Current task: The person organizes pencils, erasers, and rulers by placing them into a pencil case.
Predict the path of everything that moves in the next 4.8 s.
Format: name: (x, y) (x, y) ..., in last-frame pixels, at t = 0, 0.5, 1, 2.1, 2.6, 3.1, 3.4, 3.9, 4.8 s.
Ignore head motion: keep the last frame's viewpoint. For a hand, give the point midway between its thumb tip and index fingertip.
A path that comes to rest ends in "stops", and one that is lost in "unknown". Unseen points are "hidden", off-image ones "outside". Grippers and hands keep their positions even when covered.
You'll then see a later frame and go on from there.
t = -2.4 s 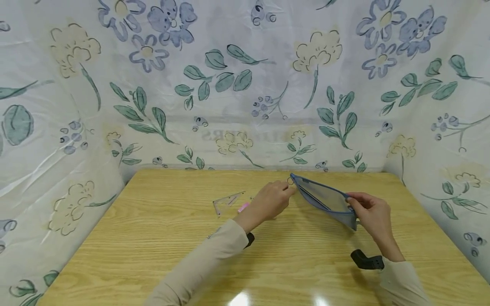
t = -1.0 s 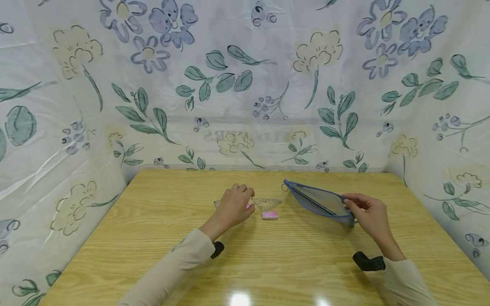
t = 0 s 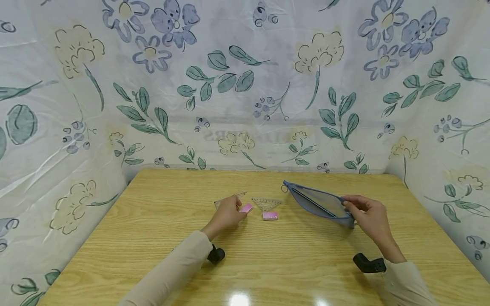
pink eraser: (246, 208) (246, 209) (246, 209) (250, 202) (255, 199) (261, 198) (269, 199) (281, 196) (297, 198)
left hand: (232, 209) (232, 214) (231, 212) (236, 205) (239, 202) (246, 200) (254, 200) (265, 199) (280, 201)

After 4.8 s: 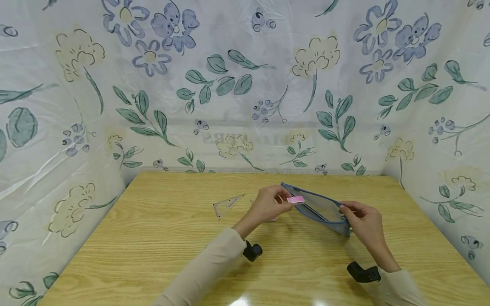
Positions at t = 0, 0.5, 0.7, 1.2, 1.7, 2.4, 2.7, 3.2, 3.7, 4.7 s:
pink eraser: (296, 199) (302, 199) (303, 201) (306, 204) (308, 203) (305, 211) stops
left hand: (278, 202) (285, 201) (286, 202) (290, 204) (293, 204) (292, 210) (293, 209) (290, 205) (287, 204) (269, 196)

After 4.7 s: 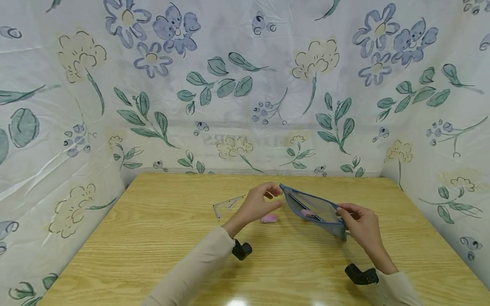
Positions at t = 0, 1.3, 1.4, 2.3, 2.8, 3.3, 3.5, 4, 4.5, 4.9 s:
pink eraser: (269, 218) (269, 218) (269, 218) (268, 219) (269, 219) (268, 220) (268, 219) (268, 214) (269, 208) (270, 207)
left hand: (269, 197) (252, 213) (252, 214) (253, 220) (253, 220) (252, 221) (253, 221) (253, 216) (254, 210) (255, 210)

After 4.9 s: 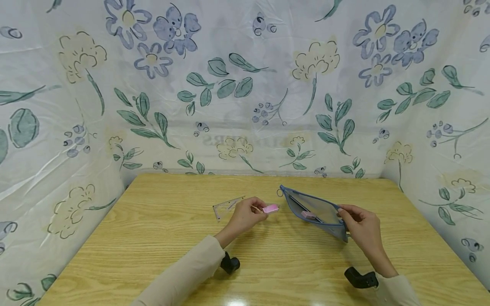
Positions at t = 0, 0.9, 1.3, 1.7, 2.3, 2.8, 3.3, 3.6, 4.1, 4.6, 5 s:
pink eraser: (270, 208) (274, 204) (280, 201) (288, 200) (295, 201) (300, 204) (300, 204) (295, 208) (296, 216) (295, 213) (293, 213)
left hand: (255, 211) (258, 206) (263, 204) (271, 203) (279, 203) (284, 205) (284, 205) (284, 205) (283, 207) (279, 204) (272, 201)

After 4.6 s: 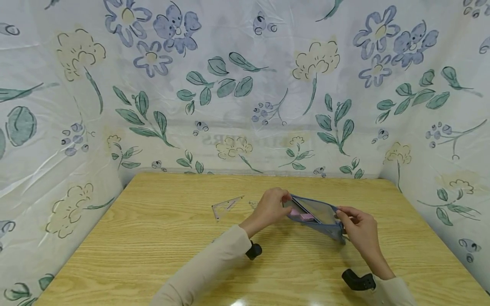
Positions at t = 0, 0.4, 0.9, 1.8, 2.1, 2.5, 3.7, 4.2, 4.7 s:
clear purple-tinted triangle ruler: (224, 207) (224, 207) (224, 207) (224, 207) (224, 207) (224, 207) (224, 207) (234, 205) (235, 205)
left hand: (279, 204) (272, 201) (263, 202) (240, 202) (232, 201) (225, 200) (214, 209) stops

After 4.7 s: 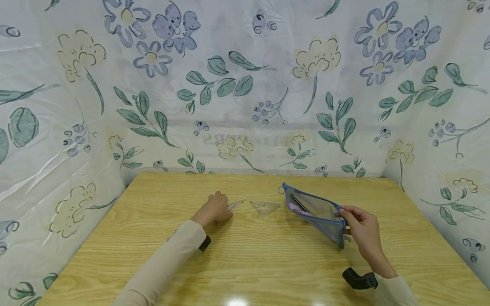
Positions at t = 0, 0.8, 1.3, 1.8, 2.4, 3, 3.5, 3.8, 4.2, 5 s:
clear purple-tinted triangle ruler: (232, 206) (231, 206) (227, 206) (225, 210) (227, 211) stops

